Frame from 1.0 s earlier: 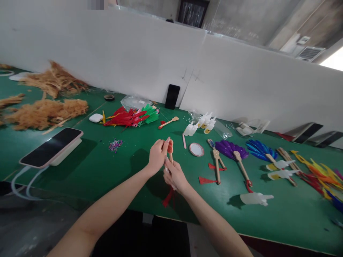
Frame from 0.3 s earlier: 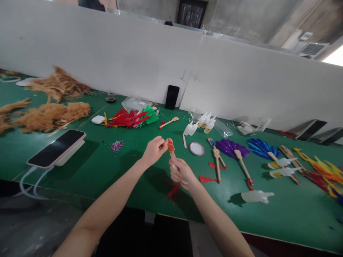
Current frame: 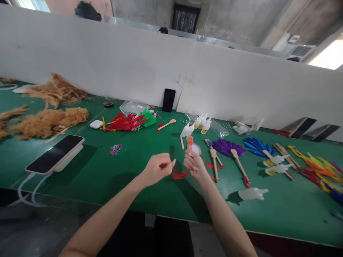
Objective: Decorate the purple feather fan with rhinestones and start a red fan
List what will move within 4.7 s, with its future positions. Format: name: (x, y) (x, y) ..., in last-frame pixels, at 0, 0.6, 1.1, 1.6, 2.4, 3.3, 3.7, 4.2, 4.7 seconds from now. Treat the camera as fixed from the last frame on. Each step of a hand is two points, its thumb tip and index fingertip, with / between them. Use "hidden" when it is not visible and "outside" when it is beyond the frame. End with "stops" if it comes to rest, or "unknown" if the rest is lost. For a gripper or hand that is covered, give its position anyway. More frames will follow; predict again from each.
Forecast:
wooden fan handle with orange-red head and red tassel: (190, 154) (176, 160) (174, 161) (177, 161) (181, 159) stops
left hand: (170, 157)/(160, 168) (74, 148)/(69, 159) (118, 145)/(118, 147) (123, 145)/(121, 147) (166, 151)/(162, 156) (173, 145)/(168, 154) (170, 144)/(170, 155) (171, 146)/(168, 155) (166, 142)/(163, 153)
right hand: (181, 149)/(186, 161) (172, 159)/(175, 167) (168, 162)/(166, 168) (167, 164)/(167, 169) (181, 150)/(164, 152) (185, 152)/(169, 149) (185, 152)/(168, 149) (185, 152)/(166, 150) (186, 152)/(166, 150)

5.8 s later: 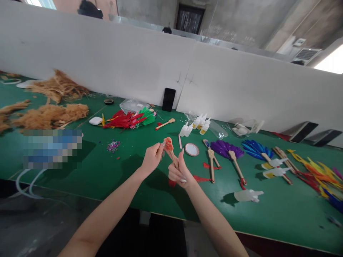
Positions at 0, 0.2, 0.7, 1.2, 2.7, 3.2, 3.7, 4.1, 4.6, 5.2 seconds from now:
left hand: (165, 144)/(162, 155) (165, 144)/(161, 155) (166, 147)/(164, 154) (164, 145)/(162, 156) (166, 144)/(165, 145) (169, 149)/(169, 148) (169, 148)/(166, 153) stops
right hand: (180, 151)/(162, 149) (180, 151)/(162, 149) (182, 150)/(163, 149) (181, 151)/(163, 150) (185, 149)/(167, 147) (187, 148)/(168, 150) (186, 148)/(166, 152) (188, 148)/(165, 152) (188, 149)/(164, 151) (187, 148)/(167, 154)

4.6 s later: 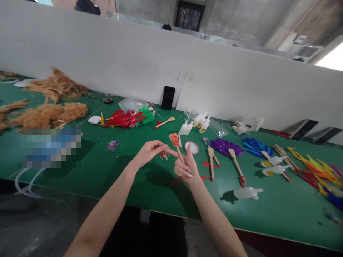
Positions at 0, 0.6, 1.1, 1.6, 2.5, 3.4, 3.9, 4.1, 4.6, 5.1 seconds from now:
wooden fan handle with orange-red head and red tassel: (180, 154) (179, 154) (177, 155) (179, 154) (178, 155) (181, 157) (180, 155) (176, 154) (173, 156) (168, 162)
left hand: (168, 147)/(168, 151) (168, 148)/(166, 151) (167, 145)/(164, 151) (168, 148)/(168, 150) (165, 144)/(163, 148) (115, 142)/(107, 146) (120, 150)/(115, 156) (118, 142)/(114, 145) (176, 147)/(174, 143) (168, 142)/(168, 147)
right hand: (188, 147)/(164, 149) (187, 146)/(166, 152) (186, 146)/(165, 152) (188, 146)/(168, 152) (186, 146)/(167, 151) (178, 147)/(169, 153) (178, 149)/(169, 155) (173, 153)/(169, 162) (171, 157)/(170, 168) (167, 159)/(167, 170)

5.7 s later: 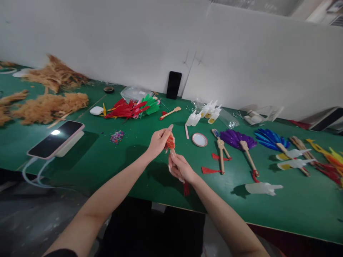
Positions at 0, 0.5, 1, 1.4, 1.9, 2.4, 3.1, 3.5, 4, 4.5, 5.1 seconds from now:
left hand: (173, 127)/(172, 141) (176, 133)/(172, 144) (170, 127)/(176, 140) (175, 132)/(175, 141) (173, 130)/(178, 136) (177, 137)/(182, 131) (177, 135)/(181, 130) (178, 135)/(181, 131) (177, 133)/(180, 133) (178, 136)/(181, 130) (179, 135)/(180, 132)
right hand: (171, 153)/(170, 166) (171, 151)/(171, 166) (172, 151)/(171, 165) (172, 150)/(172, 165) (174, 151)/(173, 164) (176, 150)/(174, 163) (178, 149)/(175, 163) (176, 149)/(174, 163) stops

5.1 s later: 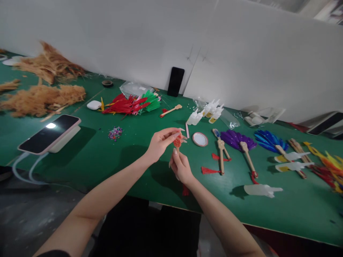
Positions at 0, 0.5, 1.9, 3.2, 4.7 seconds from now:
wooden fan handle with orange-red head and red tassel: (178, 154) (177, 154) (170, 192) (168, 151) (157, 162)
large translucent glue bottle: (262, 191) (262, 191) (262, 191) (262, 191) (175, 144)
left hand: (180, 134)/(181, 131) (179, 134)/(180, 132) (152, 163)/(148, 174) (104, 126)/(100, 126) (171, 194)/(172, 170)
right hand: (175, 149)/(171, 163) (174, 150)/(170, 163) (162, 191)/(175, 211) (194, 138)/(193, 145) (171, 138)/(172, 138)

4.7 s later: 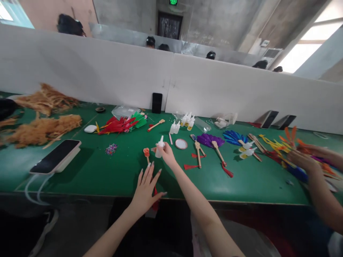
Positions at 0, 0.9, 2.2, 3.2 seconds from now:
large translucent glue bottle: (160, 148) (162, 142) (155, 144) (155, 143)
left hand: (163, 191)/(161, 171) (161, 134)/(166, 143) (155, 127)/(157, 139) (157, 128)/(157, 138)
right hand: (157, 145)/(158, 145) (160, 144)/(161, 138) (166, 139)/(165, 139) (161, 134)/(154, 135)

